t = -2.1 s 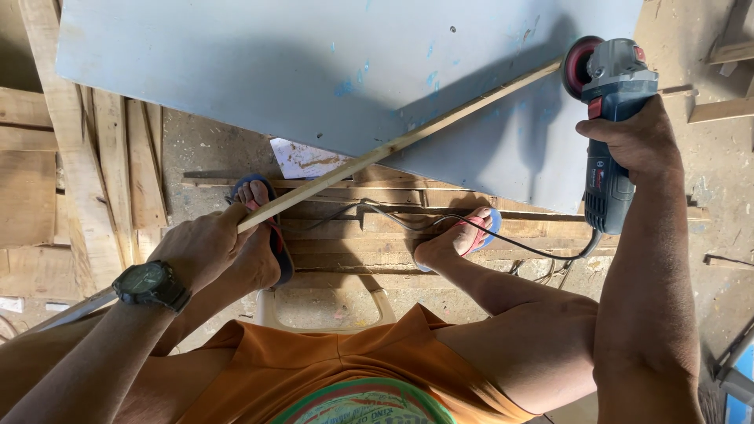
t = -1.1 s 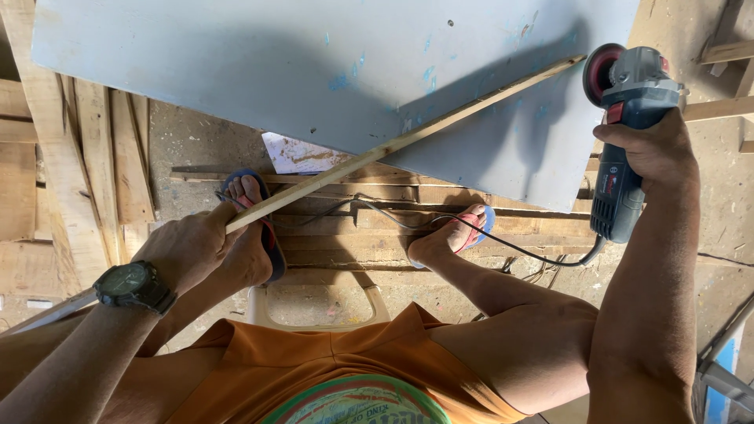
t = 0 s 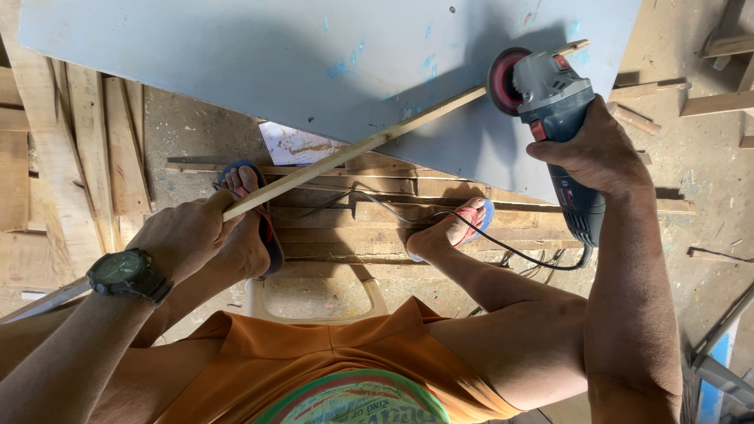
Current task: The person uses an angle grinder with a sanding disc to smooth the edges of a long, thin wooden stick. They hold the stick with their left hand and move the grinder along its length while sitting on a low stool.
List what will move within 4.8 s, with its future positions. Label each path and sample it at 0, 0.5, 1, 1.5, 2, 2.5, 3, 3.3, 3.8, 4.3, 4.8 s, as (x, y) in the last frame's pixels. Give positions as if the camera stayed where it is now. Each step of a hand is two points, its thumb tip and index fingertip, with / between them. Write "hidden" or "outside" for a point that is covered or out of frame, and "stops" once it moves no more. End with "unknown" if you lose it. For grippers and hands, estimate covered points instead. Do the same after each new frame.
left hand: (237, 216)/(231, 211) (230, 220)/(232, 210) (240, 210)/(231, 209) (246, 203)/(236, 193) (244, 208)/(236, 195) (240, 211)/(240, 178) (237, 213)/(235, 182) (234, 213)/(237, 174) (230, 219)/(236, 173) (250, 219)/(240, 178) (252, 225)/(230, 200)
right hand: (535, 151)/(568, 107) (586, 122)/(604, 102) (525, 155)/(551, 112) (447, 204)/(477, 151) (518, 159)/(540, 104) (506, 180)/(542, 123) (464, 203)/(492, 153) (515, 168)/(542, 120) (577, 127)/(596, 106) (541, 162)/(574, 107) (429, 201)/(461, 154)

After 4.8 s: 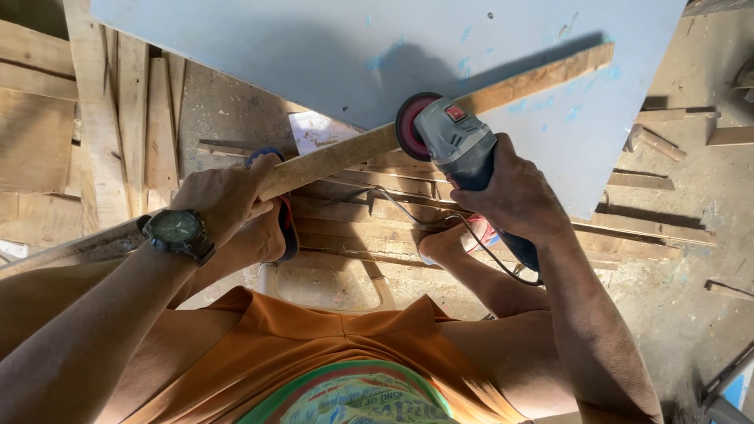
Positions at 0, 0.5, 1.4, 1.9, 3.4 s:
left hand: (277, 205)/(259, 179) (270, 203)/(275, 160) (263, 199)/(274, 158) (272, 207)/(265, 180) (266, 186)/(310, 150)
right hand: (452, 196)/(487, 154) (536, 149)/(570, 106) (567, 157)/(597, 116) (512, 181)/(546, 143) (515, 202)/(550, 165)

